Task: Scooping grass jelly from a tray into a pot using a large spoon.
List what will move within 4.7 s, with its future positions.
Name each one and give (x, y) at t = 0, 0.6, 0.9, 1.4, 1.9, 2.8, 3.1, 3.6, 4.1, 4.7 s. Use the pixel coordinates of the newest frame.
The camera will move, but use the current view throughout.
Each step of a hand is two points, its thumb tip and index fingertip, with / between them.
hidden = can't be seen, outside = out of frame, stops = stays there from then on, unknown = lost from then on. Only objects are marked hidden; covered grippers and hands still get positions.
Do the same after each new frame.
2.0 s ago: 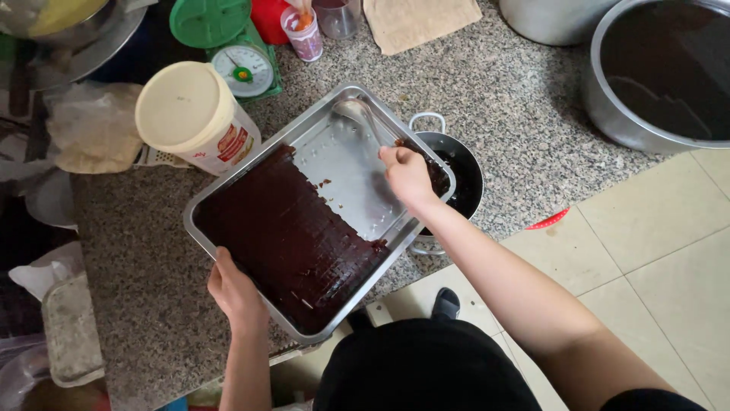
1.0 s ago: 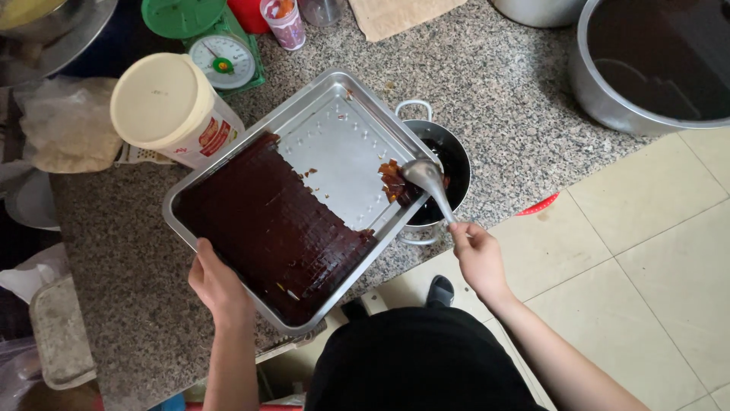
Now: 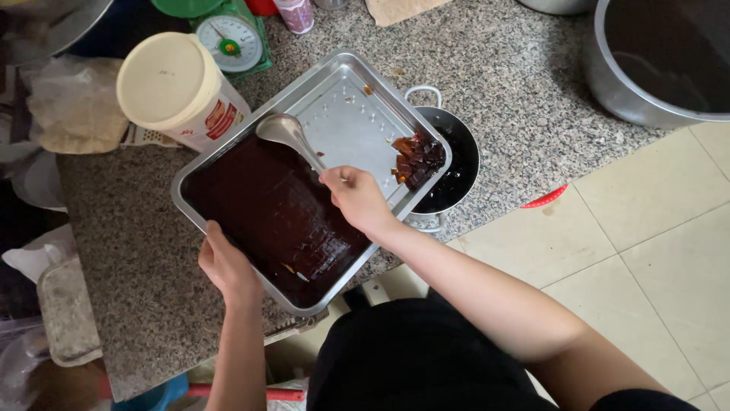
rectangular metal tray: (311, 182) (313, 180) (314, 181) (312, 180) (312, 181) (313, 181) (311, 181) (293, 179) stops
large metal spoon: (295, 140) (320, 179) (339, 198) (360, 222) (380, 231) (405, 194) (422, 183) (438, 170) (378, 185) (411, 180)
left hand: (214, 217)/(234, 235) (212, 219)/(234, 237) (214, 218)/(233, 237) (210, 221)/(232, 239) (211, 224)/(232, 237) (212, 228)/(233, 236) (211, 223)/(233, 242) (196, 222)/(219, 246) (190, 216)/(218, 241) (195, 213)/(222, 234)
right hand: (324, 174)/(320, 185) (349, 213)/(346, 217) (372, 232)/(371, 231) (403, 256)/(399, 250) (432, 254)/(426, 250) (453, 224)/(449, 217) (463, 216)/(459, 207) (473, 211)/(472, 201) (416, 225)/(410, 215) (441, 219)/(437, 209)

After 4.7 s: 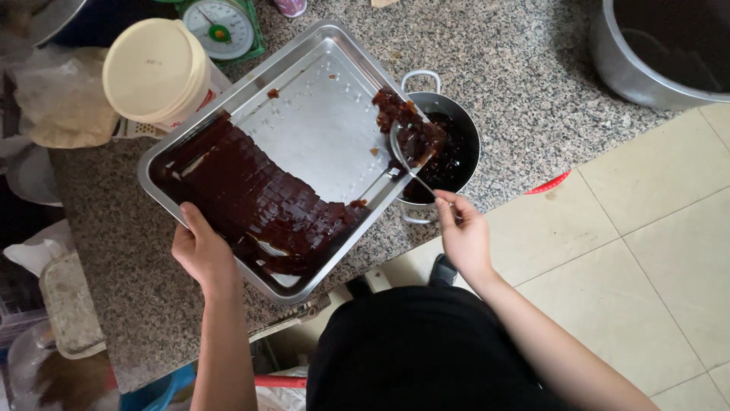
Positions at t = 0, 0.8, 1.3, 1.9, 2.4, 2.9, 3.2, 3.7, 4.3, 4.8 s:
large metal spoon: (407, 163) (336, 189) (264, 134) (299, 180) (341, 201) (373, 198) (383, 188) (408, 159) (426, 151) (376, 174)
left hand: (184, 203)/(214, 223) (185, 203)/(215, 224) (196, 204)/(224, 225) (197, 207)/(223, 224) (197, 214)/(222, 227) (196, 213)/(224, 229) (197, 211)/(225, 227) (196, 211)/(224, 226) (198, 212)/(225, 230) (198, 213)/(228, 231)
right hand: (439, 203)/(435, 194) (379, 226)/(373, 220) (300, 167)/(291, 152) (340, 212)/(330, 193) (386, 233)/(374, 216) (423, 232)/(413, 220) (428, 224)/(419, 213) (442, 199)/(434, 187) (454, 198)/(448, 183) (413, 215)/(406, 203)

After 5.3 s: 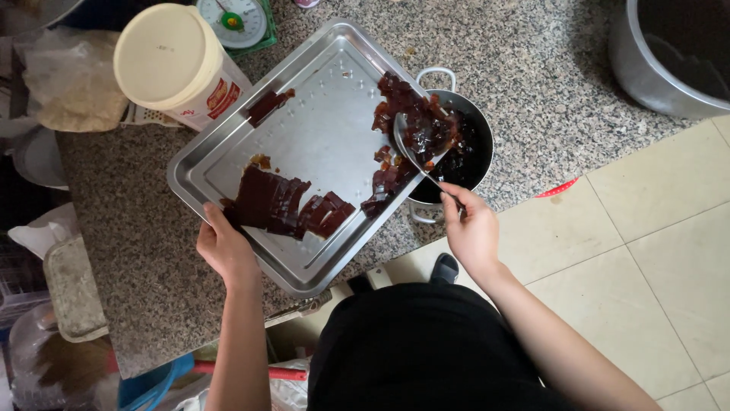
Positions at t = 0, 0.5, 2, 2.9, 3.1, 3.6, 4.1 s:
large metal spoon: (411, 154) (436, 148) (334, 113) (420, 149) (408, 150) (430, 158) (383, 184)
left hand: (204, 201)/(234, 218) (205, 206)/(235, 223) (212, 203)/(238, 220) (211, 198)/(237, 221) (207, 197)/(234, 219) (188, 198)/(218, 223) (192, 193)/(219, 218)
right hand: (444, 199)/(438, 186) (464, 194)/(459, 182) (358, 146)/(352, 144) (443, 196)/(438, 184) (441, 196)/(434, 184) (459, 202)/(453, 191) (425, 228)/(418, 218)

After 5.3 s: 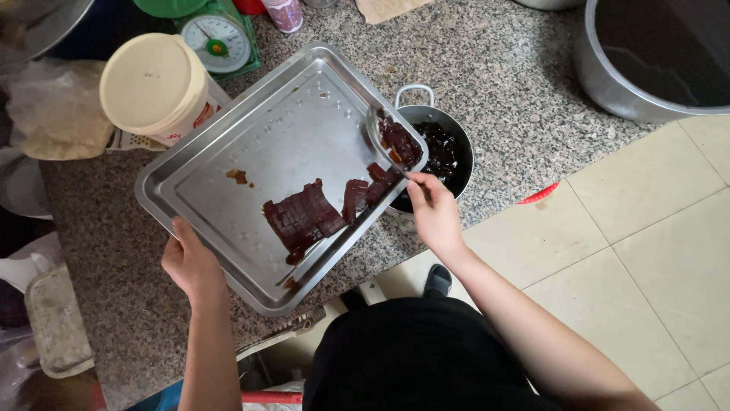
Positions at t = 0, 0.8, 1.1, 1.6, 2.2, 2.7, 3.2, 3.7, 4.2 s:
large metal spoon: (382, 148) (355, 224) (350, 225) (382, 189) (411, 168) (426, 171) (329, 245) (382, 195) (408, 173)
right hand: (412, 187)/(406, 178) (402, 258)/(395, 253) (402, 257)/(396, 249) (420, 224)/(414, 218) (444, 204)/(440, 198) (450, 215)/(440, 212) (387, 265)/(380, 261) (418, 230)/(411, 223) (440, 206)/(435, 200)

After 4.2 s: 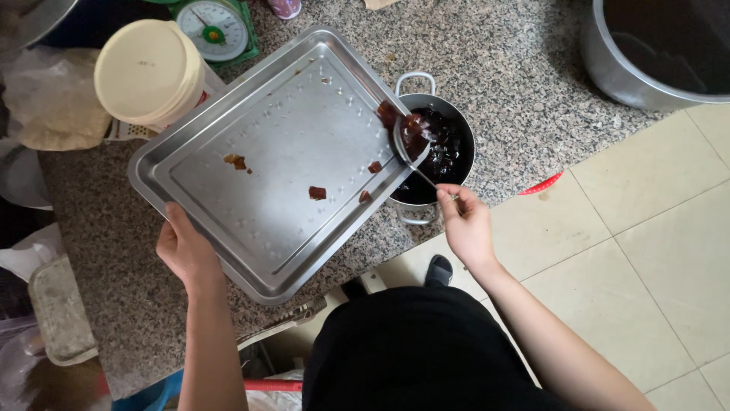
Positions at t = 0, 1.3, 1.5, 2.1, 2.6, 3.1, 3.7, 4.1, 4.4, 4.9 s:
large metal spoon: (408, 161) (262, 166) (284, 173) (377, 188) (295, 170) (401, 188) (375, 199) (386, 196) (403, 182) (426, 166)
left hand: (164, 202)/(196, 225) (157, 201)/(193, 223) (156, 197)/(189, 225) (154, 195)/(186, 226) (150, 190)/(183, 222) (146, 188)/(180, 225) (150, 189)/(186, 221) (150, 193)/(187, 224) stops
right hand: (441, 195)/(436, 189) (303, 196)/(294, 198) (327, 209)/(319, 204) (406, 231)/(397, 224) (336, 211)/(328, 203) (431, 235)/(420, 225) (414, 244)/(398, 226) (427, 213)/(407, 206) (441, 195)/(422, 190) (466, 180)/(448, 171)

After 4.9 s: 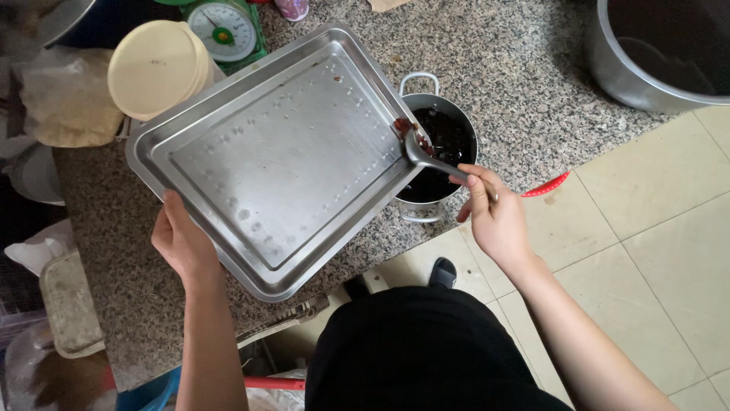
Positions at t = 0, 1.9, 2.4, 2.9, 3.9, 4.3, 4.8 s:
large metal spoon: (433, 162) (473, 157) (473, 157) (473, 157) (461, 127) (368, 82) (415, 145)
left hand: (159, 184)/(193, 219) (153, 197)/(184, 203) (153, 194)/(183, 207) (159, 193)/(188, 210) (159, 192)/(190, 203) (162, 195)/(193, 202) (162, 189)/(190, 194)

